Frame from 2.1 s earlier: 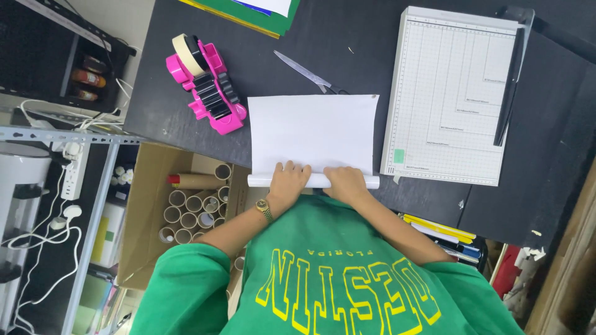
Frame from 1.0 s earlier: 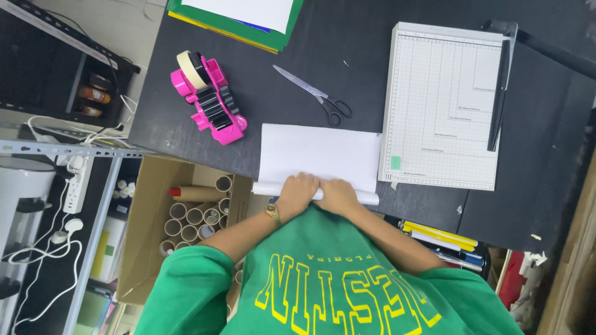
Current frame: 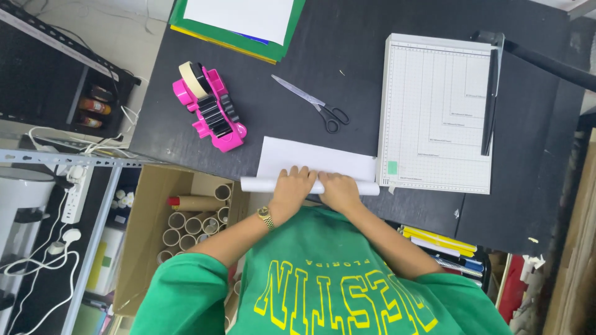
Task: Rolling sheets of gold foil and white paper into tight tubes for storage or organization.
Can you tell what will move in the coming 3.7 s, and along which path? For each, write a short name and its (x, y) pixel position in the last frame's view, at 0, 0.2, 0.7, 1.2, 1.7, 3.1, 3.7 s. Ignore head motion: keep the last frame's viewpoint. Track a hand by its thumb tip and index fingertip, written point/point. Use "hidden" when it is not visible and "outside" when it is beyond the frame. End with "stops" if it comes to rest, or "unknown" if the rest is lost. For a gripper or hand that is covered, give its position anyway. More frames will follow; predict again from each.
white paper sheet: (315, 171) (316, 165) (305, 170) (305, 176) (298, 190) (288, 189) (287, 193)
left hand: (303, 187)/(307, 182) (310, 189)/(306, 162) (238, 150)/(265, 149) (292, 194)/(280, 170) (280, 201)/(283, 197) (271, 209)/(275, 198) (272, 200)/(275, 196)
right hand: (323, 190)/(322, 180) (326, 184)/(326, 175) (322, 183)/(322, 174) (315, 187)/(312, 179) (329, 177)/(325, 181) (321, 215)/(319, 201) (295, 203)/(295, 193)

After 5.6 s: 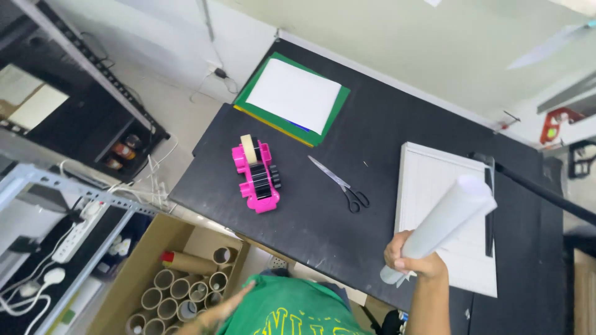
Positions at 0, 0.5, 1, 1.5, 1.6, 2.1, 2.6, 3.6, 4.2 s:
white paper sheet: (440, 226) (443, 263) (454, 226) (379, 244) (369, 239) (345, 225) (348, 217) (354, 196) (329, 193)
left hand: (262, 281)/(263, 300) (330, 279)/(344, 228) (422, 314)/(422, 239) (418, 262)/(400, 253) (408, 246)/(386, 250) (358, 220)/(352, 223) (372, 230)/(361, 227) (373, 208)/(379, 196) (324, 167)/(322, 170)

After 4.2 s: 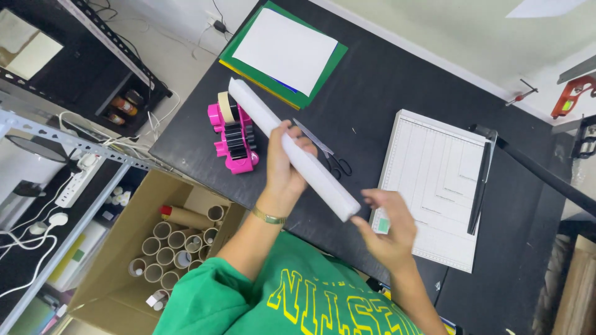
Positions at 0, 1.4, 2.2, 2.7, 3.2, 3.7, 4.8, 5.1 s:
white paper sheet: (294, 152) (286, 141) (269, 127) (272, 128) (267, 118) (271, 121) (304, 144) (334, 196)
left hand: (290, 123)/(289, 127) (283, 116)/(288, 121) (248, 115)/(274, 109) (281, 107)/(281, 113) (261, 102)/(275, 113) (279, 106)/(280, 115) (323, 145)/(321, 160) (336, 213)/(332, 211)
right hand: (363, 217)/(373, 197) (324, 217)/(336, 229) (340, 239)/(323, 206) (314, 235)/(333, 227) (356, 220)/(319, 191) (318, 252)/(317, 221) (315, 214)/(316, 215) (460, 191)/(433, 134)

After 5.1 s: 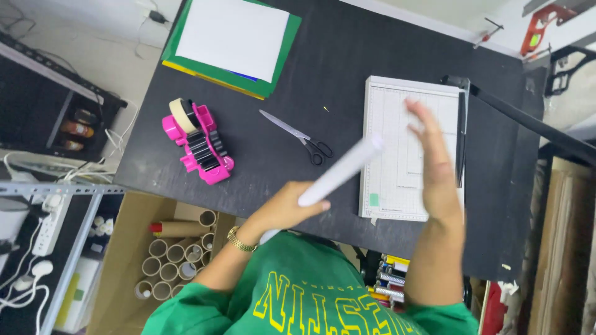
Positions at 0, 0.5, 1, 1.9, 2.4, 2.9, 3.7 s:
white paper sheet: (319, 189) (322, 212) (323, 255) (288, 199) (293, 195) (325, 209) (456, 313)
small piece of tape: (373, 221) (373, 221) (373, 221) (368, 217) (321, 203) (361, 241) (438, 312)
left hand: (324, 206)/(320, 204) (316, 224)/(319, 210) (335, 261)/(324, 258) (285, 214)/(279, 219) (285, 210)/(278, 216) (313, 222)/(306, 212) (434, 314)/(418, 317)
right hand: (444, 172)/(405, 109) (402, 207)/(360, 160) (345, 261)/(348, 254) (370, 213)/(365, 217) (321, 209)/(313, 223) (319, 209)/(316, 228) (459, 326)/(441, 296)

